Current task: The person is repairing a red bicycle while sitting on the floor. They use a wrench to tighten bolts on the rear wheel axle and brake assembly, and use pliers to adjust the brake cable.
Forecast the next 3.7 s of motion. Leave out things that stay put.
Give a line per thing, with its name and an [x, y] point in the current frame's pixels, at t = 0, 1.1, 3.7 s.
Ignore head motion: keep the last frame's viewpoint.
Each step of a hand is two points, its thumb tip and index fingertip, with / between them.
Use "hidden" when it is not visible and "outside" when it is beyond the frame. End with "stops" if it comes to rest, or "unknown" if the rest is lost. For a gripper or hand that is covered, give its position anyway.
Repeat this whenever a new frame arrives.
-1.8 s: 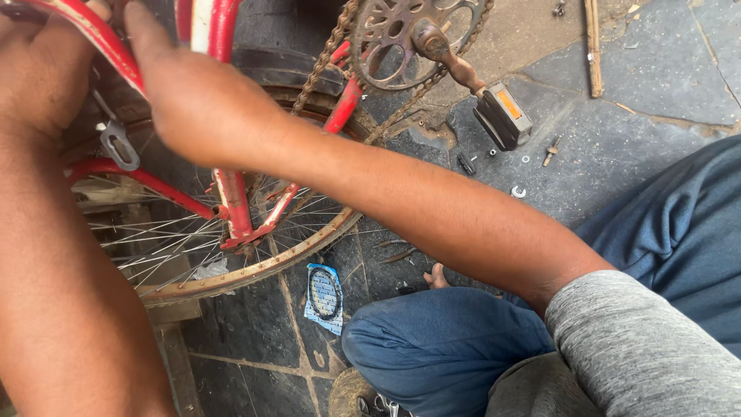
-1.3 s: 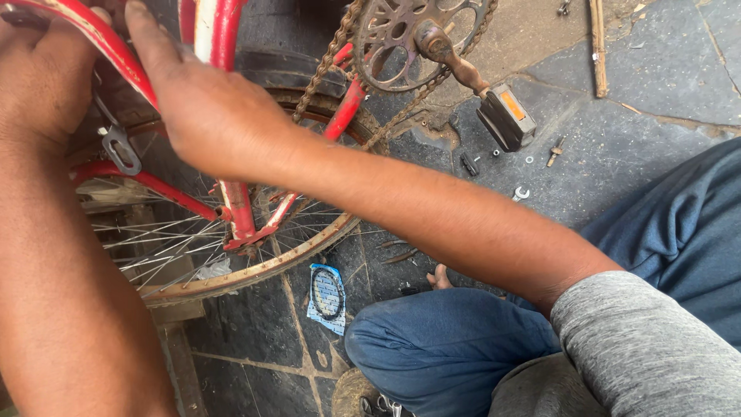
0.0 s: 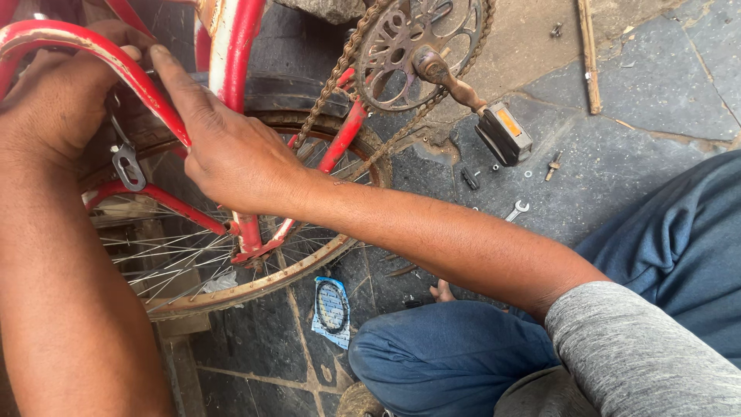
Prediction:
right hand: [199, 151]/[168, 40] [204, 144]/[167, 35] [509, 14]/[512, 17]

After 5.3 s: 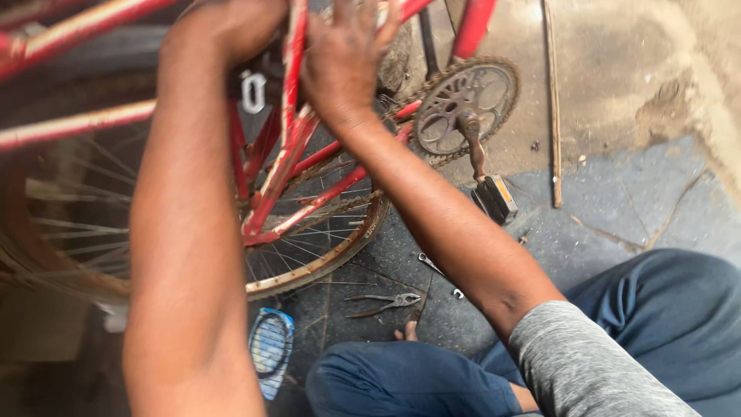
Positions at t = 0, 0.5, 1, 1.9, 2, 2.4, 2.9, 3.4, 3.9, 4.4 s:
black brake caliper with slotted arms: [252, 86] [216, 91] [177, 96] [169, 109] [171, 110] [176, 109] stops
right hand: [302, 27]/[306, 16] [315, 48]/[310, 37] [322, 60]/[316, 28] [289, 120]/[285, 107] [289, 113]/[286, 102] [288, 114]/[281, 97] [288, 115]/[285, 98] [285, 114]/[287, 101] [285, 113]/[286, 100] [286, 106]/[280, 93]

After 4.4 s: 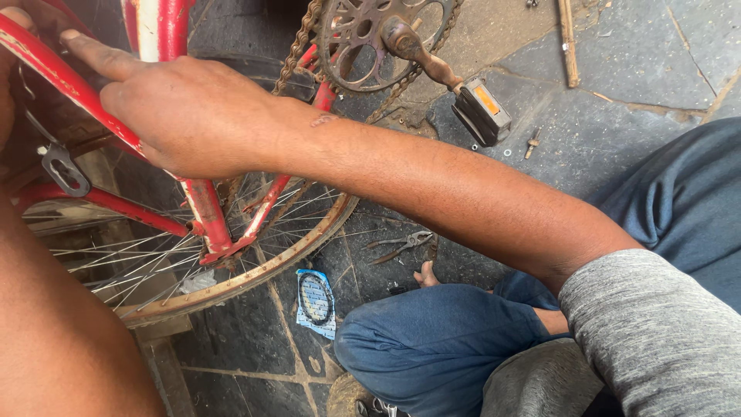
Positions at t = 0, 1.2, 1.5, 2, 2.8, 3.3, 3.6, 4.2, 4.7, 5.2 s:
left hand: [35, 40]/[69, 55] [29, 35]/[63, 49] [27, 37]/[61, 50] [25, 34]/[56, 40] [25, 31]/[58, 40] [45, 33]/[80, 38] [50, 29]/[81, 31] [47, 24]/[85, 34] [43, 19]/[67, 18] [52, 33]/[73, 32]
right hand: [139, 127]/[124, 112] [137, 127]/[135, 112] [137, 132]/[135, 116] [154, 124]/[146, 119] [150, 136]/[138, 114] [152, 139]/[155, 121] [155, 141]/[143, 123] [169, 149]/[175, 131] [150, 159]/[154, 130] [149, 163]/[143, 127]

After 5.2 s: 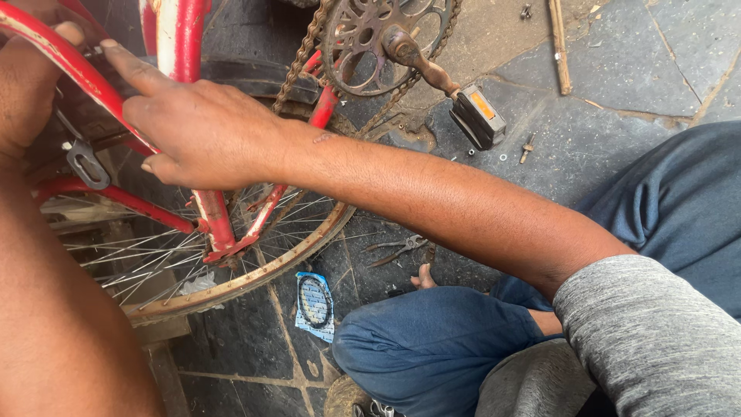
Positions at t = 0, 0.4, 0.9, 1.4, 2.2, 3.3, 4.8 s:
left hand: [73, 38]/[92, 37] [73, 29]/[102, 40] [70, 34]/[95, 32] [58, 39]/[83, 36] [60, 28]/[83, 35] [46, 35]/[72, 20] unknown
right hand: [159, 160]/[155, 126] [162, 165]/[157, 128] [164, 150]/[158, 128] [176, 146]/[170, 134] [177, 145]/[171, 132] [169, 146]/[160, 128] [504, 208]/[502, 199]

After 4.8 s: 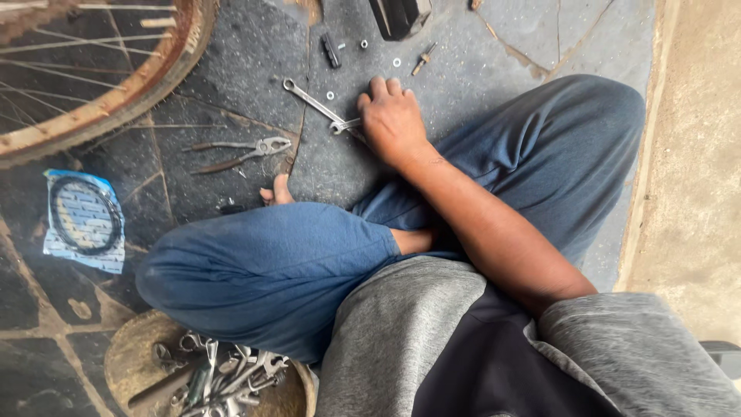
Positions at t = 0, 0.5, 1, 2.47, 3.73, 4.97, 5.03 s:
silver open-ended wrench: [351, 124] [336, 84] hidden hidden hidden hidden hidden
right hand: [375, 122]/[374, 111] [353, 96]/[346, 93] unknown

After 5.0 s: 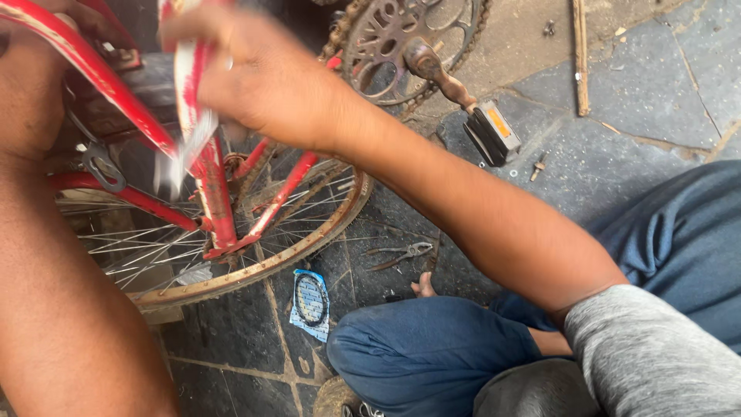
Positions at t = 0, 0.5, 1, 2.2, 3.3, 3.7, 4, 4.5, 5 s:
silver open-ended wrench: [195, 144] [97, 182] [84, 173] [80, 171] [79, 171] [96, 165] [103, 170] [170, 177] [157, 164]
black brake caliper with slotted arms: [98, 160] [87, 142] [90, 145] [90, 141] [86, 141] [94, 139] [98, 142] [137, 152] [121, 152]
left hand: [71, 37]/[103, 39] [69, 38]/[94, 35] [55, 36]/[85, 40] [78, 42]/[87, 44] [54, 25]/[82, 26] [52, 37]/[68, 32] [60, 44]/[81, 41] [77, 88]/[67, 58] [47, 64]/[52, 33]
right hand: [176, 101]/[127, 14] [130, 137]/[119, 57] [128, 127]/[113, 55] [129, 128]/[105, 56] [125, 143]/[106, 34] [133, 136]/[114, 28] [140, 137]/[112, 35] [161, 139]/[102, 27] [132, 119]/[88, 14]

